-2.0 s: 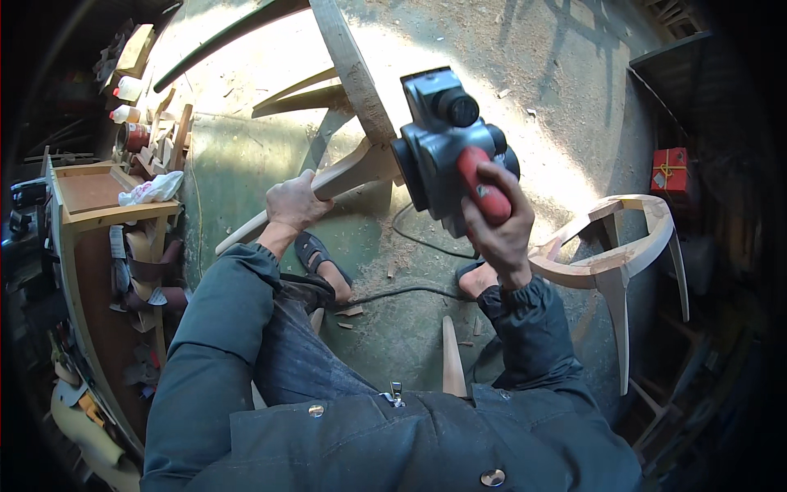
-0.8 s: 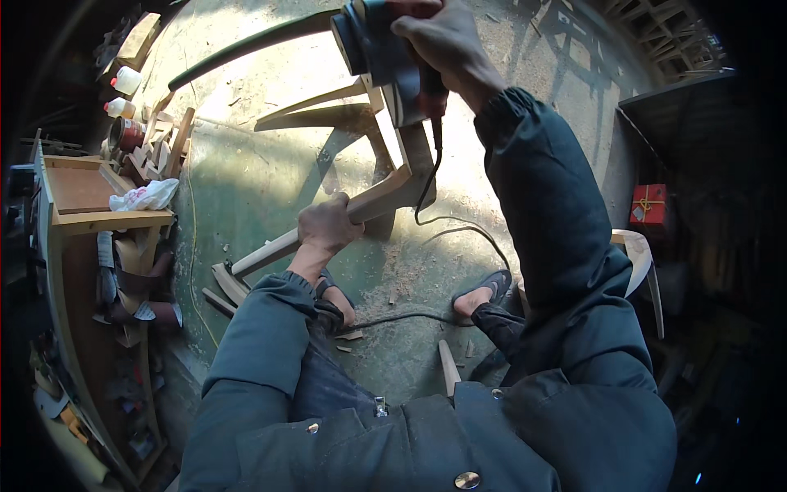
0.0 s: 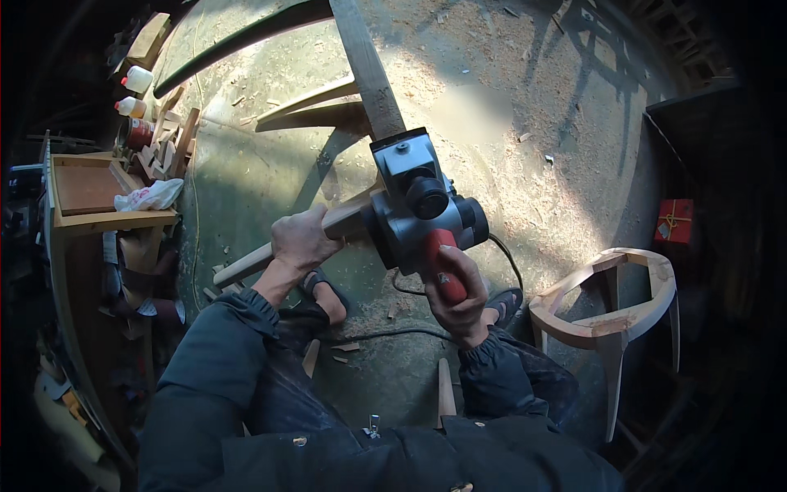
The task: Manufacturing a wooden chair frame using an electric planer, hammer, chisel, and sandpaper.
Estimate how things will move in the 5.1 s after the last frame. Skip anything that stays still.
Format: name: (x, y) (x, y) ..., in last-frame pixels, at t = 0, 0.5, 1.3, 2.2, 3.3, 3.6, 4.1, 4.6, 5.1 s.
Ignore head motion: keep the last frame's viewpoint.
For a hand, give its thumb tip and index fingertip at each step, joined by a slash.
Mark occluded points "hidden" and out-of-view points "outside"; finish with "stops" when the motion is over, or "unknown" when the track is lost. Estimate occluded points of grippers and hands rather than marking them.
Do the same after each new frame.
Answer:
electric planer with red handle: (422, 215) (388, 144) (464, 214) (572, 285) (503, 397) (489, 402) (479, 381) (395, 321) (356, 292)
wooden chair frame with legs: (369, 105) (355, 78) (360, 108) (376, 131) (402, 242) (401, 232) (402, 234) (387, 236) (383, 238)
left hand: (338, 234)/(324, 220) (343, 225)/(328, 211) (338, 221)/(321, 203) (384, 126)/(339, 95) (311, 228)/(310, 217) (303, 204)/(311, 204) (304, 168)/(310, 161) (313, 170)/(316, 167) (301, 183)/(316, 182)
right hand: (428, 275)/(443, 246) (423, 182)/(428, 131) (493, 247)/(509, 199) (567, 305)/(584, 280) (532, 428)/(565, 379) (520, 431)/(548, 394) (509, 422)/(534, 389) (421, 334)/(435, 276) (402, 323)/(386, 240)

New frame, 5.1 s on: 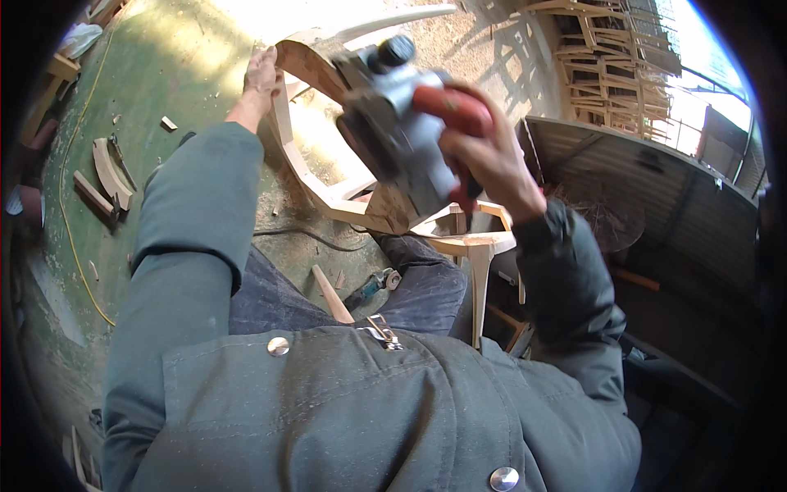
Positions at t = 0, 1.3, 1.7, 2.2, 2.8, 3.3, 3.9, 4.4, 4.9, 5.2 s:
electric planer with red handle: (400, 123) (345, 79) (449, 204) (419, 142) (399, 99) (425, 180) (378, 52) (440, 191) (389, 73) (369, 48)
wooden chair frame with legs: (322, 123) (324, 133) (355, 114) (348, 110) (350, 118) (352, 116) (361, 115) (354, 109) (344, 114) (346, 113)
left hand: (276, 46)/(279, 54) (290, 61)/(321, 58) (287, 61)/(312, 49) (292, 66)/(318, 50) (292, 63)/(319, 50) (294, 64)/(320, 48) (303, 60)/(332, 49) (292, 65)/(320, 49) (298, 69)/(326, 55) (299, 70)/(330, 56)
right hand: (451, 146)/(445, 96) (401, 64)/(401, 34) (482, 235)/(489, 195) (458, 166)/(465, 124) (441, 99)/(443, 61) (457, 222)/(472, 184) (407, 26)/(407, 7) (471, 228)/(482, 190) (431, 65)/(432, 36) (400, 19)/(397, 1)

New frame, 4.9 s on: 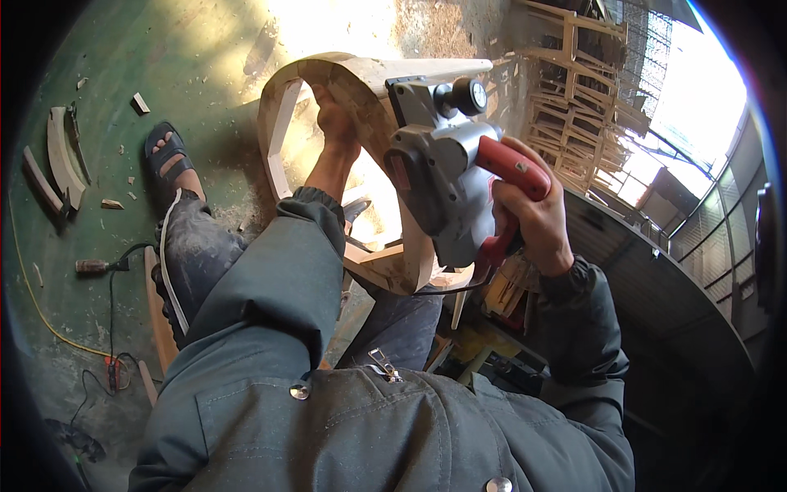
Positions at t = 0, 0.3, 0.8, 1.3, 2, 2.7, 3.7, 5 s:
electric planer with red handle: (449, 170) (436, 134) (445, 165) (459, 214) (396, 65) (435, 158) (449, 176) (513, 196)
left hand: (314, 88)/(346, 77) (314, 89)/(352, 81) (311, 83)/(344, 72) (311, 84)/(344, 70) (324, 87)/(356, 76) (317, 91)/(354, 84) (319, 87)/(361, 90) (311, 89)/(347, 89)
right hand: (498, 190)/(501, 145) (495, 131)/(487, 92) (491, 167)/(485, 125) (498, 233)/(503, 190) (451, 43)/(436, 26) (498, 164)/(499, 125) (519, 182)/(513, 136) (568, 220)/(564, 175)

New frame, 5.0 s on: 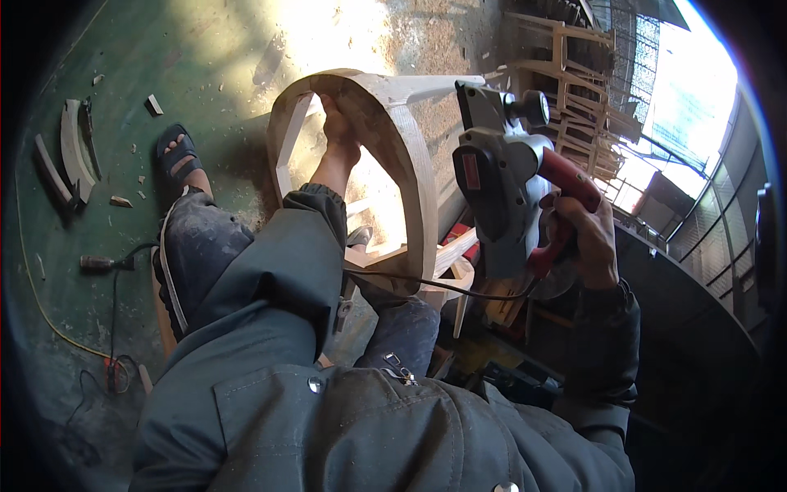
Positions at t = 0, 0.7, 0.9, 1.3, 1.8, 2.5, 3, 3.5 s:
electric planer with red handle: (510, 178) (466, 283) (414, 250) (381, 188) (392, 186) (382, 185) stops
wooden chair frame with legs: (363, 166) (269, 93) (266, 62) (273, 103) (270, 100) (302, 55) (312, 59) (311, 64)
left hand: (323, 95)/(356, 97) (272, 30)/(273, 0) outside (412, 174)/(360, 116) (414, 171)/(368, 117) (412, 132)/(392, 116) (418, 119)/(397, 106) (408, 101)/(399, 98)
right hand: (561, 201)/(556, 164) (500, 296)/(505, 277) (446, 260)/(451, 246) (402, 189)/(409, 186) (412, 191)/(417, 190) (474, 166)/(491, 150) (445, 156)/(477, 134) (444, 156)/(447, 156)

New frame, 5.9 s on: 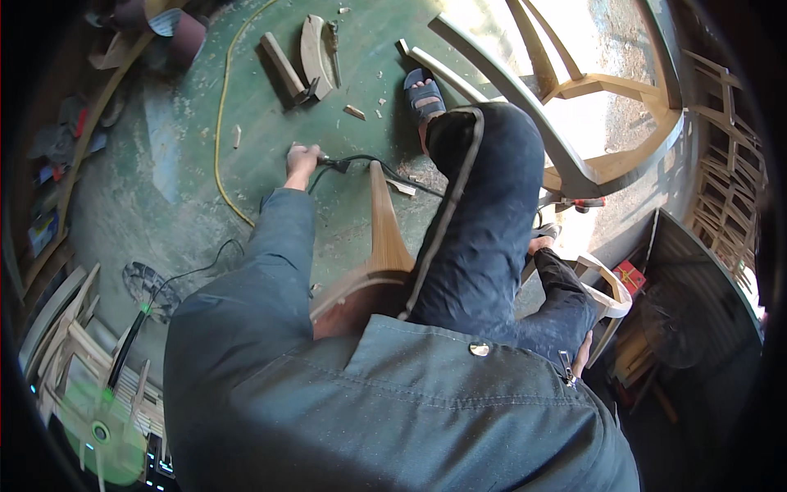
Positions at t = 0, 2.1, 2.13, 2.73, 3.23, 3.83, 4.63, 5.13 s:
wooden-handled chisel: (315, 157) (556, 128) (554, 131) (617, 169) (632, 235) (640, 226) (638, 202) (637, 197)
claw hammer with wooden handle: hidden (623, 354) (622, 354) (609, 349) (627, 328) (643, 316) (656, 301) (671, 252)
left hand: (331, 158)/(321, 154) (590, 99)/(584, 116) (587, 108)/(581, 123) (649, 222)/(637, 215) (651, 267)/(647, 248) (659, 241)/(666, 230) (665, 213)/(658, 203) (665, 212)/(656, 201)
right hand: (604, 342)/(594, 342) (607, 347)/(604, 342) (608, 347)/(604, 342) (602, 343)/(603, 333) (617, 326)/(616, 317) (626, 310)/(626, 305) (637, 298)/(641, 294) (664, 274)/(671, 268)

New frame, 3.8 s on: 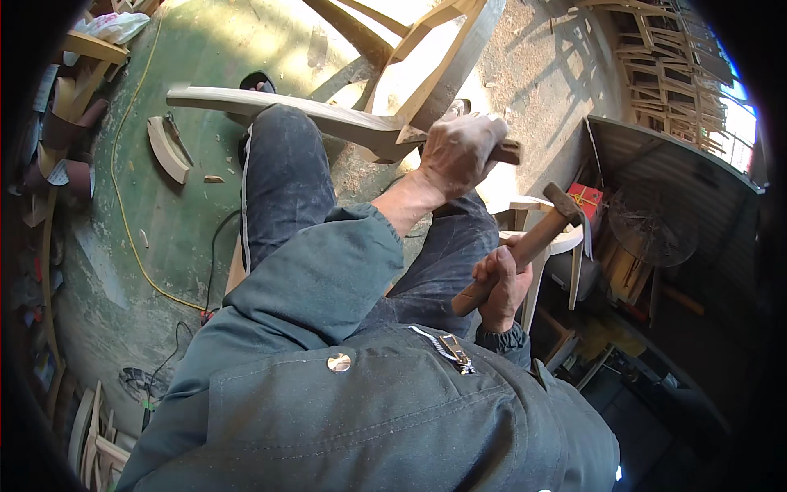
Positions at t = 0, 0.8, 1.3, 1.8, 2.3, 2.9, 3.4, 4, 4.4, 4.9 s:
wooden-handled chisel: (486, 148) (462, 124) (458, 118) (475, 128) (482, 162) (469, 137) (473, 145) (467, 142) (477, 142) (473, 153)
claw hammer with wooden handle: (531, 244) (531, 223) (525, 158) (563, 206) (524, 240) (613, 257) (511, 193) (502, 205) (506, 211) (529, 231)
left hand: (504, 154)/(504, 138) (489, 120)/(473, 115) (491, 119)/(473, 114) (504, 132)/(492, 126) (501, 162)/(487, 159) (495, 139)/(478, 133) (489, 143)/(482, 137) (495, 147)/(478, 138) (489, 147)/(480, 139) (498, 155)/(487, 147)
right hand: (501, 248)/(505, 239) (498, 232)/(508, 224) (528, 187)/(534, 177) (518, 204)/(519, 205) (497, 246)/(507, 239) (561, 226)/(570, 229) (509, 218)/(515, 216) (491, 213)/(497, 214) (483, 217)/(487, 220) (496, 226)/(505, 228)

